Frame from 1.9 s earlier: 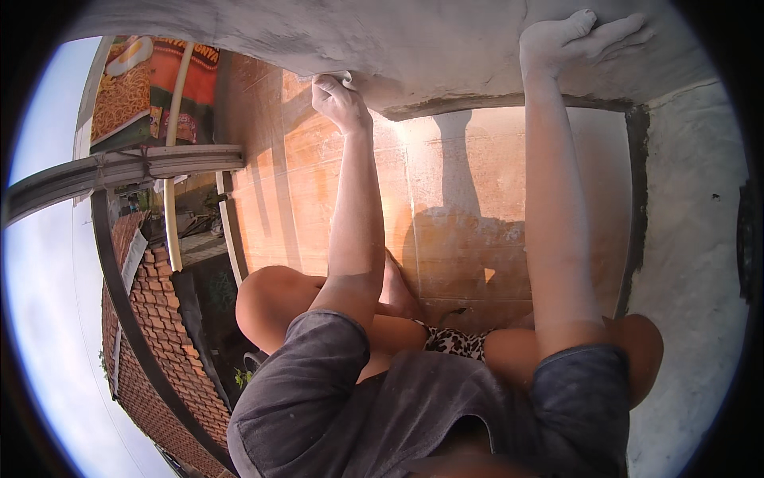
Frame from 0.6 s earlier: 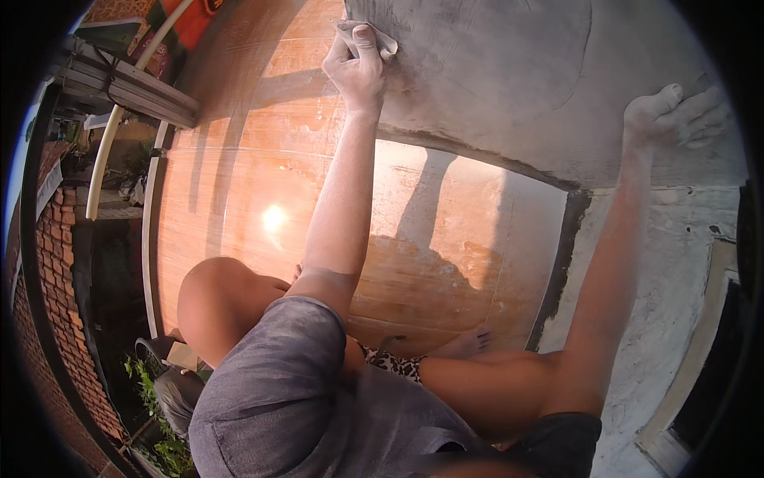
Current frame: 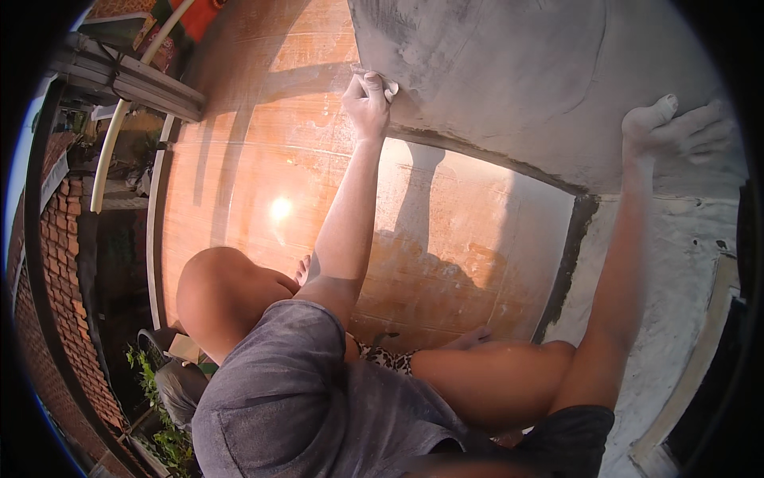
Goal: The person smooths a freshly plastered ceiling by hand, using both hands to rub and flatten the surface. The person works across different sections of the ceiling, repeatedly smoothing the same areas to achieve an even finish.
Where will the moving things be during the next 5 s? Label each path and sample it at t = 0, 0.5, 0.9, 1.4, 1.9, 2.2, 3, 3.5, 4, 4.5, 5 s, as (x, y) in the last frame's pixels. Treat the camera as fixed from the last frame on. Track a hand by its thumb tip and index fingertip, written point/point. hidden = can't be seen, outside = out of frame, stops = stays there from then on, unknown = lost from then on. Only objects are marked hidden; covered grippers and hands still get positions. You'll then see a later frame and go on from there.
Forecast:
dusty piece of sandpaper: (382, 84) (381, 88) (382, 71) (381, 90) (383, 85) (374, 44) (370, 36) (388, 22) (378, 36) (425, 68) (465, 68)
left hand: (366, 52)/(383, 70) (366, 57)/(387, 81) (366, 44)/(382, 65) (371, 63)/(385, 81) (371, 57)/(384, 79) (361, 37)/(373, 66) (362, 17)/(376, 47) (363, 15)/(370, 25) (368, 39)/(355, 15) (424, 66)/(380, 35) (469, 66)/(418, 26)

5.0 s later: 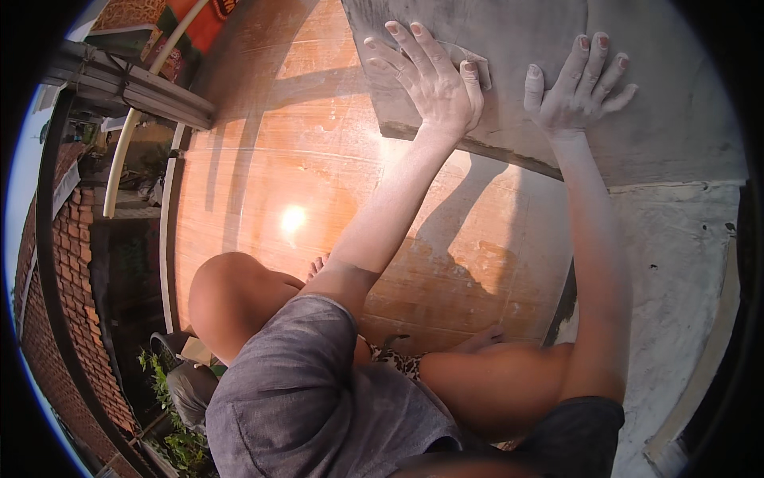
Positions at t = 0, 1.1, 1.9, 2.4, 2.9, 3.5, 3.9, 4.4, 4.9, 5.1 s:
dusty piece of sandpaper: (463, 65) (549, 64) (537, 4) (513, 139) (508, 140) (509, 140) (481, 134) (425, 123) (410, 132) (414, 136)
left hand: (467, 63)/(413, 26) (547, 65)/(552, 22) (521, 23)/outside (507, 147)/(518, 124) (505, 154)/(510, 129) (504, 156)/(515, 128) (468, 146)/(480, 120) (373, 126)/(343, 105) (284, 2)/(307, 10) (332, 5)/(338, 23)
right hand: (535, 63)/(577, 32) (635, 74)/(641, 35) (632, 73)/(636, 35) (630, 71)/(631, 32) (630, 70)/(637, 34) (621, 70)/(635, 37) (493, 157)/(489, 148) (441, 125)/(425, 127) (446, 116)/(432, 111) (426, 123)/(421, 122)

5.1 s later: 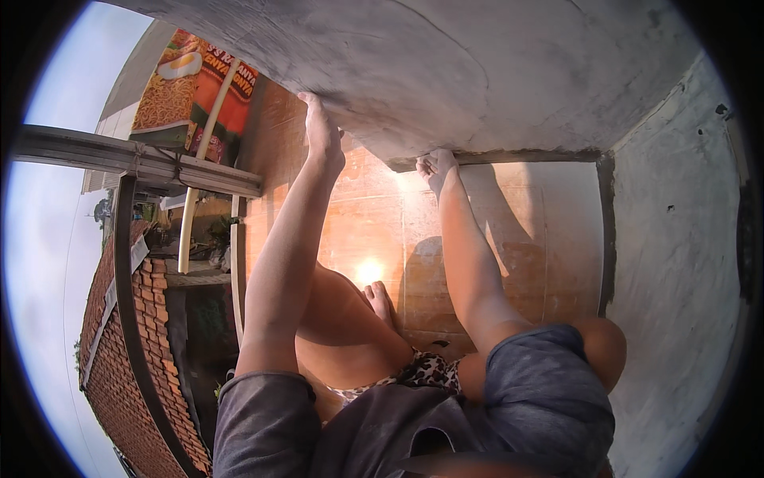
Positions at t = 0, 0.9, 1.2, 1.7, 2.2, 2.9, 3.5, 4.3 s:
dusty piece of sandpaper: (426, 165) (388, 157) (400, 149) (378, 144) (385, 155) (402, 150) (396, 152) (394, 155)
left hand: (302, 90)/(320, 96) (304, 90)/(328, 84) stops
right hand: (432, 150)/(429, 150) (411, 148)/(403, 153) (433, 142)/(425, 143) (389, 145)/(378, 148) (393, 148)/(389, 152) (425, 152)/(413, 147) (404, 151)/(393, 151) (411, 140)/(403, 137)

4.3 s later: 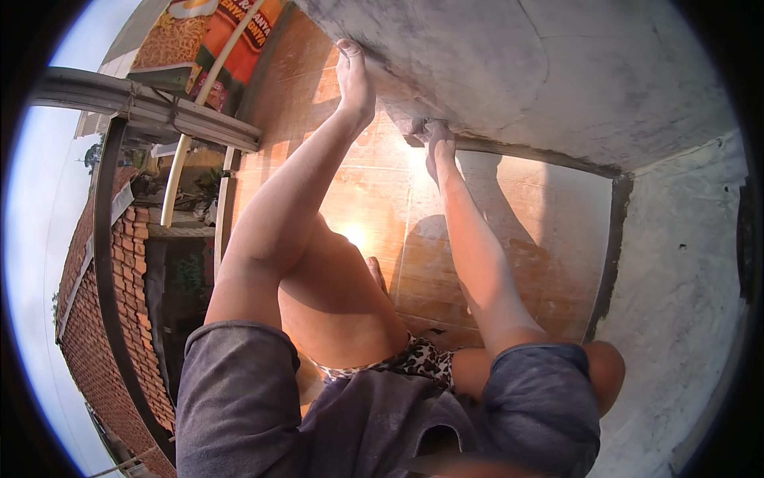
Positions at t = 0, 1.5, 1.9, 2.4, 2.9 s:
dusty piece of sandpaper: (414, 128) (409, 108) (400, 125) (408, 138) (397, 117)
right hand: (435, 115)/(427, 111) (435, 101)/(425, 110) (425, 116)/(418, 121) (419, 116)/(412, 124) (420, 119)/(415, 126)

